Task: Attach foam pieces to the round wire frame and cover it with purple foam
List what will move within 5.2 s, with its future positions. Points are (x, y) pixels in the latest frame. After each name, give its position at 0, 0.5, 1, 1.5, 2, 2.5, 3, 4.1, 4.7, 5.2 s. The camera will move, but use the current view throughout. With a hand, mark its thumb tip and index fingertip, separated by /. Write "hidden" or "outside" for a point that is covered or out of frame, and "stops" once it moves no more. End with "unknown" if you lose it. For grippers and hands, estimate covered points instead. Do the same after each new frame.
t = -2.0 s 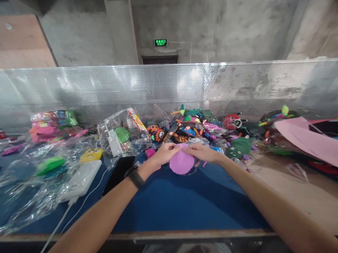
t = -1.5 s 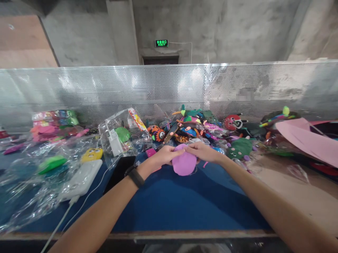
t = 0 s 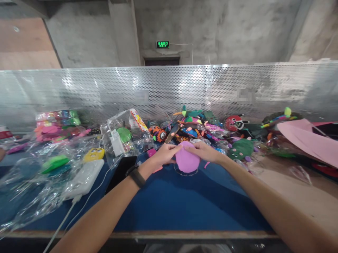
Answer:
purple foam disc: (187, 158) (188, 162) (187, 163) (187, 166) (186, 162) (187, 159) (186, 157) (189, 164) stops
left hand: (184, 145)/(184, 153) (185, 147)/(184, 152) (184, 146)/(184, 151) (184, 148)/(184, 152) (184, 147)/(183, 151) (185, 149)/(185, 153) (185, 150)/(184, 152) (184, 144)/(177, 156) (186, 150)/(182, 156) (185, 151)/(184, 157)
right hand: (186, 148)/(189, 158) (186, 149)/(186, 159) (185, 152)/(188, 161) (185, 152)/(189, 162) (185, 153)/(188, 161) (186, 151)/(187, 157) (187, 156)/(187, 159) (186, 150)/(189, 159) (187, 155)/(187, 159) (187, 152)/(192, 161)

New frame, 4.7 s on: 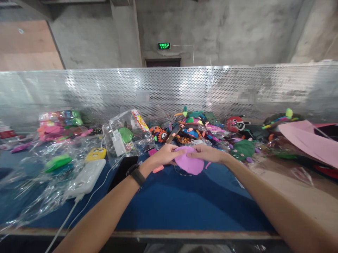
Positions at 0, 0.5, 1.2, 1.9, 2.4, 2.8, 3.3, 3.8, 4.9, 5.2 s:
right hand: (188, 156)/(188, 160) (188, 152)/(193, 162) (188, 160)/(193, 163) (188, 150)/(189, 158) (188, 150)/(189, 157) (188, 155)/(186, 156) (190, 156)/(188, 157) (189, 157)/(189, 160) (188, 143)/(187, 154) (189, 140)/(188, 153)

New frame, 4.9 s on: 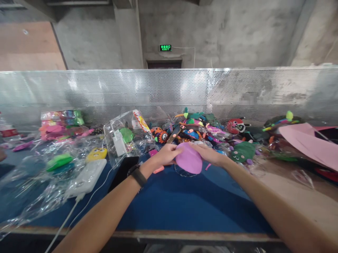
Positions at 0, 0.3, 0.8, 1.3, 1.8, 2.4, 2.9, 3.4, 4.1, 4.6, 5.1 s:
purple foam disc: (189, 159) (189, 160) (186, 160) (188, 166) (186, 167) (187, 169) (189, 169) (190, 173) stops
left hand: (186, 148)/(185, 154) (185, 146)/(184, 154) (180, 146)/(180, 152) (179, 156)/(179, 156) (175, 158)/(176, 161) (179, 164)/(181, 150) (180, 171)/(184, 167) (185, 178)/(183, 177) (195, 190)/(189, 162) (186, 177)/(181, 162) (189, 175)/(184, 160)
right hand: (189, 144)/(188, 155) (190, 141)/(189, 154) (186, 152)/(188, 158) (187, 159)/(191, 163) (186, 156)/(188, 159) (186, 159)/(189, 157) (187, 160)/(189, 158) (187, 159)/(189, 159) (191, 159)/(190, 159) (191, 167)/(200, 171) (195, 172)/(194, 169)

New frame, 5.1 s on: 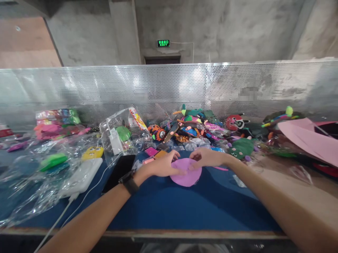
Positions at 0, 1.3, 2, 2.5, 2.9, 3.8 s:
purple foam disc: (186, 172) (182, 156) (182, 162) (181, 163) (182, 165) (182, 167)
left hand: (185, 173)/(181, 158) (182, 149)/(181, 152) (179, 146)/(180, 153) (179, 147)/(181, 153) (180, 148)/(182, 149) (181, 149)/(183, 151)
right hand: (191, 169)/(191, 167) (186, 145)/(184, 154) (186, 146)/(186, 157) (186, 145)/(184, 154) (185, 146)/(184, 156) (184, 148)/(184, 156)

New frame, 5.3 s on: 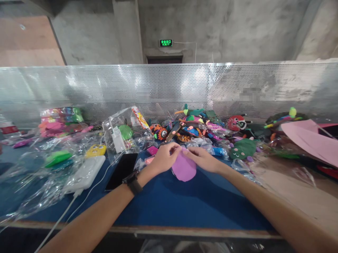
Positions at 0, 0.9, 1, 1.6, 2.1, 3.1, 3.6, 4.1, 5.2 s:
purple foam disc: (184, 165) (186, 163) (186, 162) (186, 157) (187, 155) (189, 157) (189, 160) (187, 163) (185, 164)
left hand: (181, 148)/(183, 150) (181, 147)/(181, 152) (181, 146)/(181, 152) (178, 143)/(179, 144) (177, 141)/(180, 143) (181, 147)/(183, 149) (182, 147)/(184, 152) (183, 148)/(185, 150) (183, 148)/(186, 150)
right hand: (185, 151)/(188, 160) (185, 150)/(187, 155) (186, 149)/(187, 155) (188, 147)/(186, 150) (189, 144)/(189, 149) (191, 144)/(188, 149) (190, 145)/(189, 155) (187, 151)/(189, 158) (186, 154)/(190, 162)

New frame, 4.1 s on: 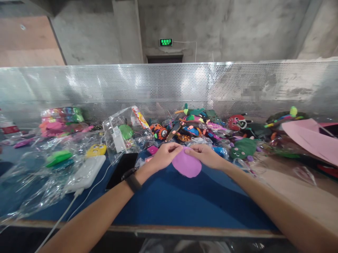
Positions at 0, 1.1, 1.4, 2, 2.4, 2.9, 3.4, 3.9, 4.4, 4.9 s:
purple foam disc: (187, 162) (185, 163) (184, 163) (182, 158) (182, 158) (181, 159) (181, 164) (183, 163) stops
right hand: (187, 151)/(189, 157) (186, 154)/(190, 162) (186, 154)/(190, 161) (187, 154)/(186, 158) (187, 149)/(188, 156) (187, 148)/(189, 156) (187, 151)/(188, 158) (188, 148)/(186, 154) (189, 145)/(187, 148) (189, 145)/(187, 144)

